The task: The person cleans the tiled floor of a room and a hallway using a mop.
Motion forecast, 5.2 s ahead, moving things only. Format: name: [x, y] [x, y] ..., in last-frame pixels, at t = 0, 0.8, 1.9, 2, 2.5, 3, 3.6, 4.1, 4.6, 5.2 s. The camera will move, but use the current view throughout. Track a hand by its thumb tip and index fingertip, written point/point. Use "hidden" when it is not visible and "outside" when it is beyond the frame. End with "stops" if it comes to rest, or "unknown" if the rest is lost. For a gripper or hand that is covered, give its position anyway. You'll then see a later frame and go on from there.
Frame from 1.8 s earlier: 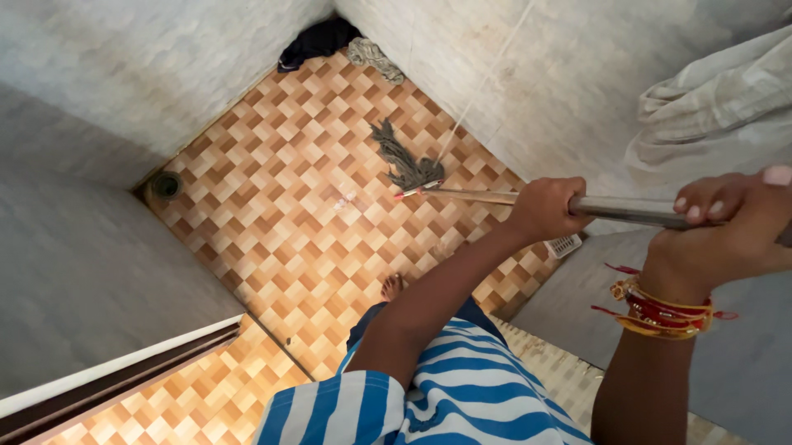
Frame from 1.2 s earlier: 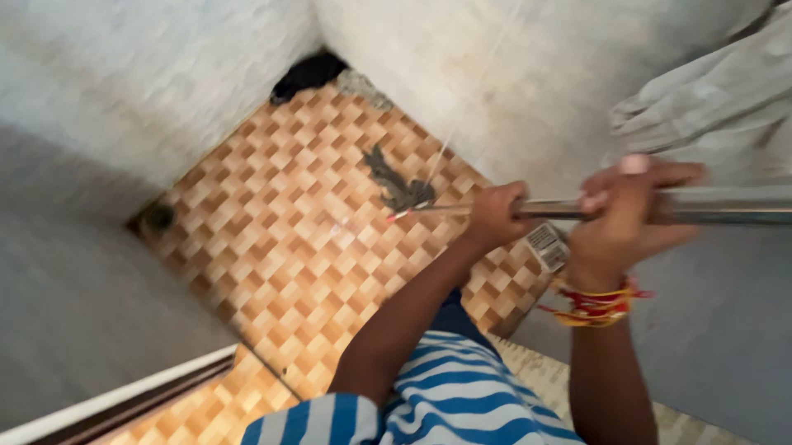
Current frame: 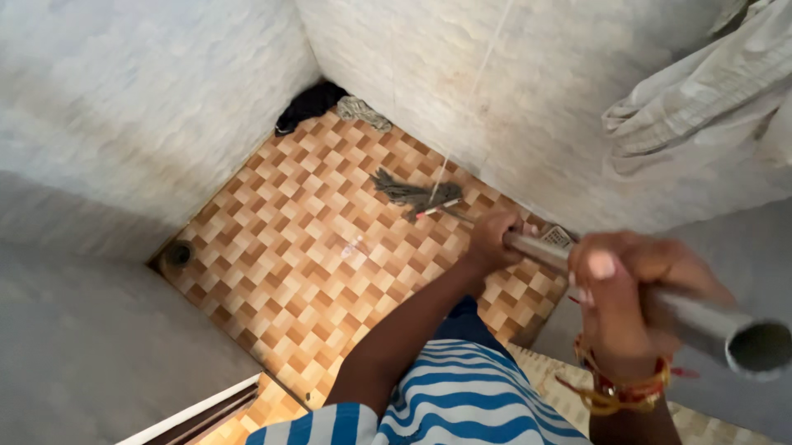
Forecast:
string mop with steel handle: [520, 244] [510, 249] [511, 246] [512, 252] [535, 268] [533, 261] [511, 258] [512, 254] [485, 217] [466, 222]
left hand: [537, 232]/[514, 235] [524, 244]/[510, 237] [532, 238]/[508, 239] [535, 240]/[510, 243] [562, 252]/[531, 260] [559, 260]/[539, 252] [539, 253]/[518, 245] [537, 247]/[517, 237] [487, 208]/[476, 200] [478, 210]/[462, 206]
right hand: [610, 252]/[626, 281] [615, 233]/[633, 259] [622, 232]/[637, 258] [621, 241]/[639, 273] [621, 288]/[644, 314] [631, 226]/[647, 262] [538, 227]/[575, 244] [557, 241]/[595, 236] [528, 198]/[552, 221] [488, 193]/[520, 220]

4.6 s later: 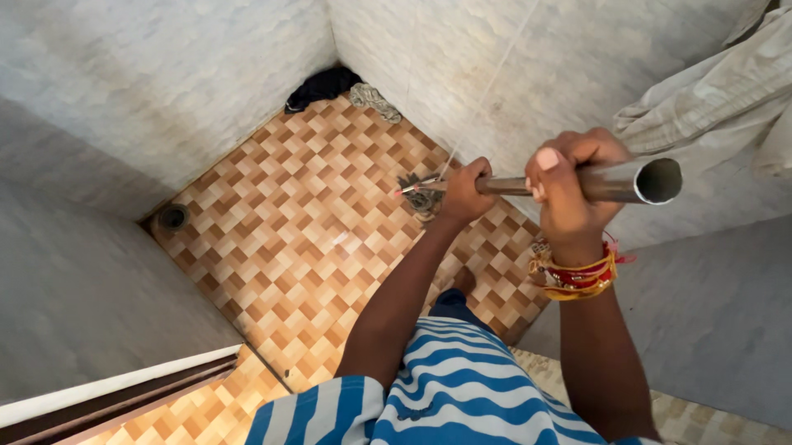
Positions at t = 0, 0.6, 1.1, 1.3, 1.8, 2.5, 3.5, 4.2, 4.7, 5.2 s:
string mop with steel handle: [495, 185] [478, 185] [464, 194] [456, 189] [449, 182] [502, 162] [512, 97] [373, 117] [323, 114] [453, 111]
left hand: [493, 188]/[484, 179] [486, 186]/[471, 181] [475, 194]/[463, 189] [471, 194]/[459, 189] [465, 186]/[454, 181] [509, 155]/[491, 155] [509, 97]/[494, 108] [369, 127]/[353, 128] [364, 102]/[338, 100] [482, 49]/[468, 57]
right hand: [547, 150]/[567, 175] [516, 129]/[541, 161] [483, 157]/[513, 175] [473, 154]/[507, 170] [461, 143]/[493, 159] [679, 157]/[682, 160] [657, 0]/[664, 1] [426, 77]/[430, 85] [363, 89]/[377, 91] [488, 26]/[503, 34]

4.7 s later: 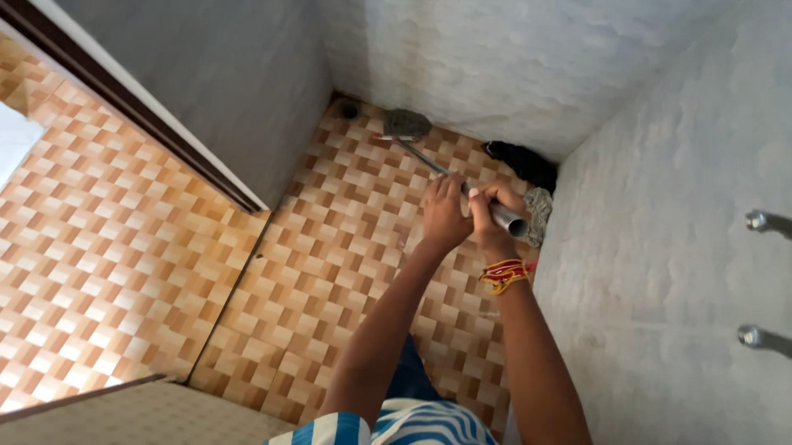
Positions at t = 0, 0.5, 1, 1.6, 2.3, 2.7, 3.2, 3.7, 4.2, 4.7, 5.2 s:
string mop with steel handle: [436, 168] [465, 285] [458, 181] [469, 138] [539, 278] [552, 271] [569, 281] [553, 288] [552, 292] [532, 275] [493, 187]
left hand: [476, 199]/[463, 175] [559, 286]/[545, 275] [511, 227]/[499, 219] [504, 180]/[495, 174] [613, 312]/[581, 309] [635, 301]/[601, 300] [648, 315]/[616, 311] [626, 324]/[598, 318] [623, 331]/[596, 324] [585, 296]/[568, 285] [525, 225]/[517, 218]
right hand: [472, 191]/[479, 204] [546, 277]/[554, 298] [491, 212]/[501, 223] [488, 163]/[489, 175] [637, 371]/[695, 338] outside [787, 330]/[791, 326] [737, 320]/[728, 307] [787, 313]/outside [746, 412]/[668, 347] [543, 238]/[540, 245]

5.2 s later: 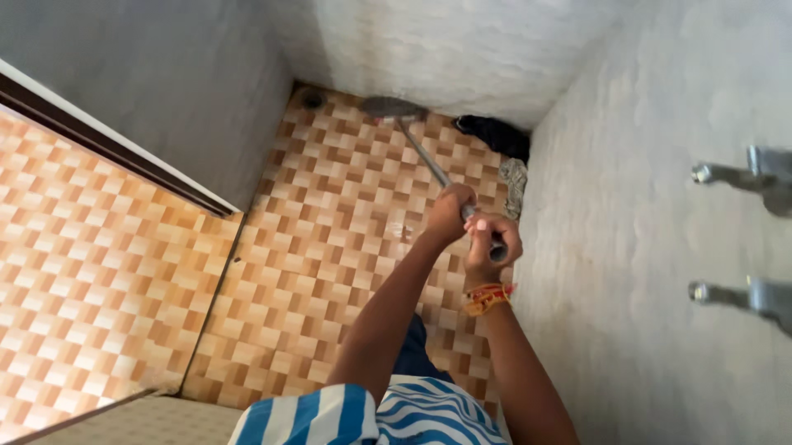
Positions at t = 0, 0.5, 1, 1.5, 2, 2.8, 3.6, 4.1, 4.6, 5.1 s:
string mop with steel handle: [439, 176] [433, 131] [452, 194] [344, 201] [375, 234] [260, 341] [325, 188] [414, 185] [389, 192] [277, 154]
left hand: [480, 209]/[471, 202] [470, 165]/[464, 159] [534, 167]/[510, 166] [415, 181]/[401, 184] [439, 158]/[428, 173] [267, 299]/[266, 327] [340, 174]/[317, 179] [467, 132]/[453, 136] [435, 152]/[419, 166] [341, 169]/[331, 167]
right hand: [486, 224]/[485, 230] [472, 154]/[472, 159] [585, 139]/[596, 144] [434, 172]/[439, 178] [483, 124]/[493, 118] [300, 312]/[318, 302] [357, 186]/[370, 188] [506, 115]/[523, 121] [477, 135]/[489, 137] [314, 174]/[327, 181]

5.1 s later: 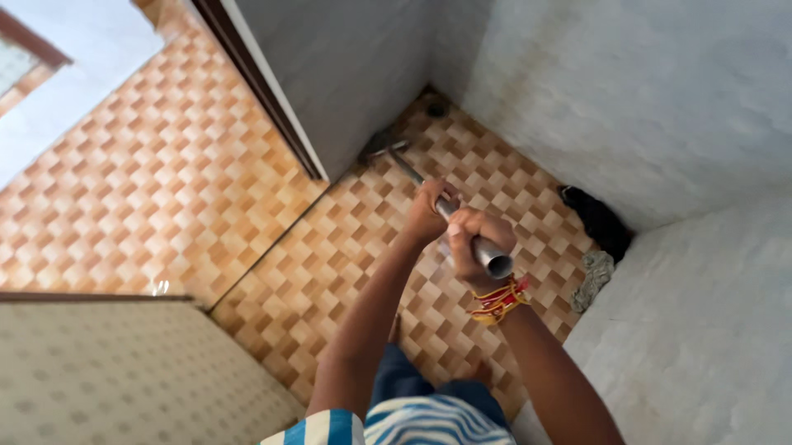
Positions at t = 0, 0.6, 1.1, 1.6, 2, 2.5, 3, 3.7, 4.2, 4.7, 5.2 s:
string mop with steel handle: [418, 179] [434, 320] [427, 283] [427, 165] [460, 243] [489, 338] [458, 207] [514, 404] [499, 384] [474, 237] [480, 385]
left hand: [460, 210]/[451, 203] [489, 313]/[468, 310] [470, 293]/[452, 303] [450, 203]/[444, 195] [537, 245]/[531, 229] [568, 333]/[536, 329] [489, 235]/[483, 231] [625, 364]/[602, 344] [597, 378]/[590, 361] [501, 260]/[496, 257] [598, 377]/[582, 354]
right hand: [456, 229]/[464, 240] [488, 405]/[498, 423] [456, 379]/[471, 396] [418, 223]/[427, 232] [519, 238]/[526, 262] [581, 370]/[595, 386] [479, 252]/[486, 266] [651, 378]/[660, 421] [589, 405]/[610, 424] [476, 282]/[486, 298] [619, 436]/outside

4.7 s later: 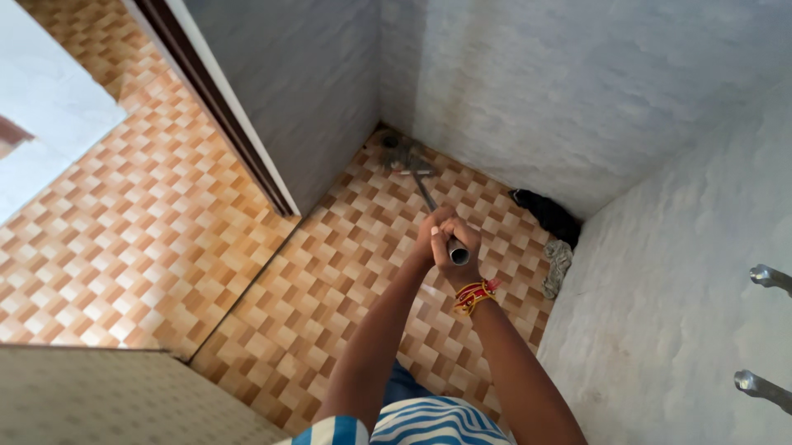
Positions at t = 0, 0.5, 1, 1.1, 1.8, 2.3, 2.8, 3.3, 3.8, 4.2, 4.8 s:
string mop with steel handle: [429, 201] [444, 269] [443, 244] [436, 221] [437, 214] [451, 264] [426, 170] [433, 221] [473, 249] [409, 175] [415, 235]
left hand: [457, 224]/[453, 225] [532, 255]/[518, 244] [521, 258]/[500, 255] [499, 240]/[486, 236] [499, 234]/[488, 228] [535, 268]/[514, 259] [482, 187]/[473, 180] [493, 238]/[483, 233] [553, 259]/[528, 250] [463, 197]/[454, 193] [470, 250]/[458, 245]
right hand: [436, 228]/[446, 239] [529, 237]/[538, 249] [522, 262]/[531, 267] [499, 241]/[505, 244] [488, 231]/[491, 238] [556, 264]/[564, 270] [490, 172]/[491, 181] [492, 226]/[495, 238] [572, 240]/[581, 250] [458, 187]/[461, 192] [455, 247]/[459, 254]

